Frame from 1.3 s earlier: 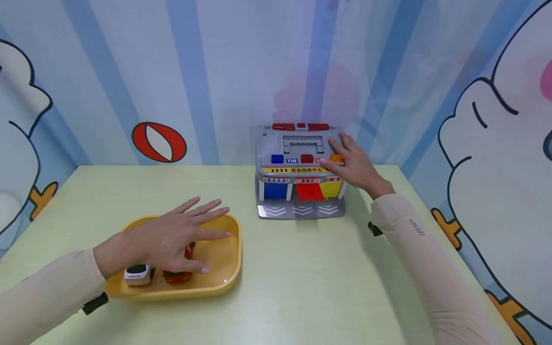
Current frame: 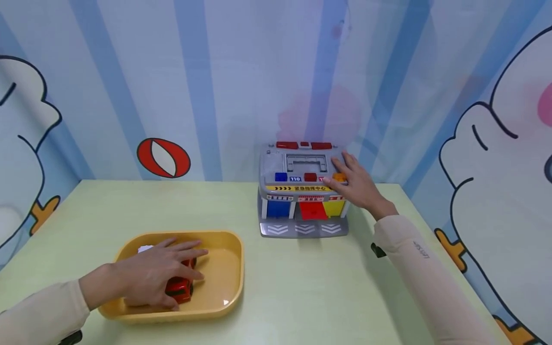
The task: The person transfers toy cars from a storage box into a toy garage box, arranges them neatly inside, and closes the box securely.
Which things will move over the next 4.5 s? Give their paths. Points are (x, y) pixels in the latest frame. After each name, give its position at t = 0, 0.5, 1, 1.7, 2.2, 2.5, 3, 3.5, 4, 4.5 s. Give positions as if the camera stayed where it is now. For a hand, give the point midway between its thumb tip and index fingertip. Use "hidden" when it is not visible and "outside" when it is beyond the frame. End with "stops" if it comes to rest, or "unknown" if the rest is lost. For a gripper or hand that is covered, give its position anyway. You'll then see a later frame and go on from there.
red toy fire truck: (179, 283) (179, 283) (179, 283) (180, 284) (179, 286) (181, 285) (182, 285) (185, 281) (193, 267) (217, 260)
left hand: (199, 285) (198, 288) (196, 288) (193, 291) (193, 292) (196, 291) (195, 293) (195, 288) (201, 274) (224, 271)

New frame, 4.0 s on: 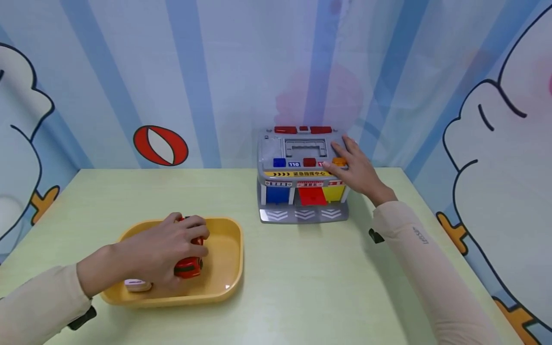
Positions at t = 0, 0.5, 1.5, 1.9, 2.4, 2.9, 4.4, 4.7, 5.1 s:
red toy fire truck: (190, 256) (214, 249) (274, 243) (285, 239) (295, 239) (307, 241) (311, 229) (310, 226) (310, 223)
left hand: (201, 262) (223, 259) (278, 253) (288, 248) (297, 248) (306, 249) (314, 235) stops

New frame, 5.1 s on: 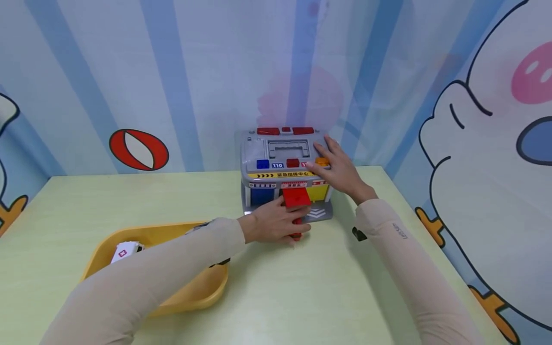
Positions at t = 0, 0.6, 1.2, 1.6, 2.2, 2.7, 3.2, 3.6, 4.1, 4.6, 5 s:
red toy fire truck: (296, 223) (296, 220) (296, 213) (295, 210) (295, 209) (295, 209) (295, 210) (294, 208) hidden hidden hidden
left hand: (300, 231) (294, 226) (291, 223) (293, 224) (286, 227) (282, 229) (286, 233) (286, 231) (285, 226) unknown

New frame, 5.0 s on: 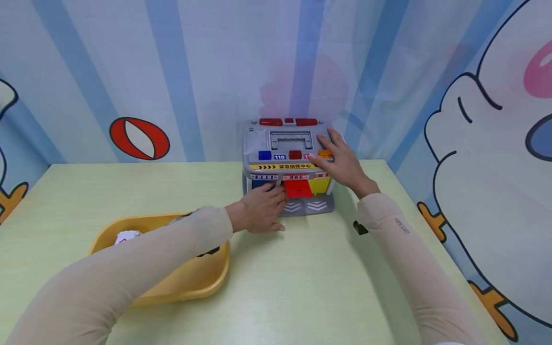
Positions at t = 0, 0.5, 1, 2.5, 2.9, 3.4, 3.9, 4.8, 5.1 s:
left hand: (285, 212) (286, 216) (301, 229) (300, 226) (295, 224) unknown

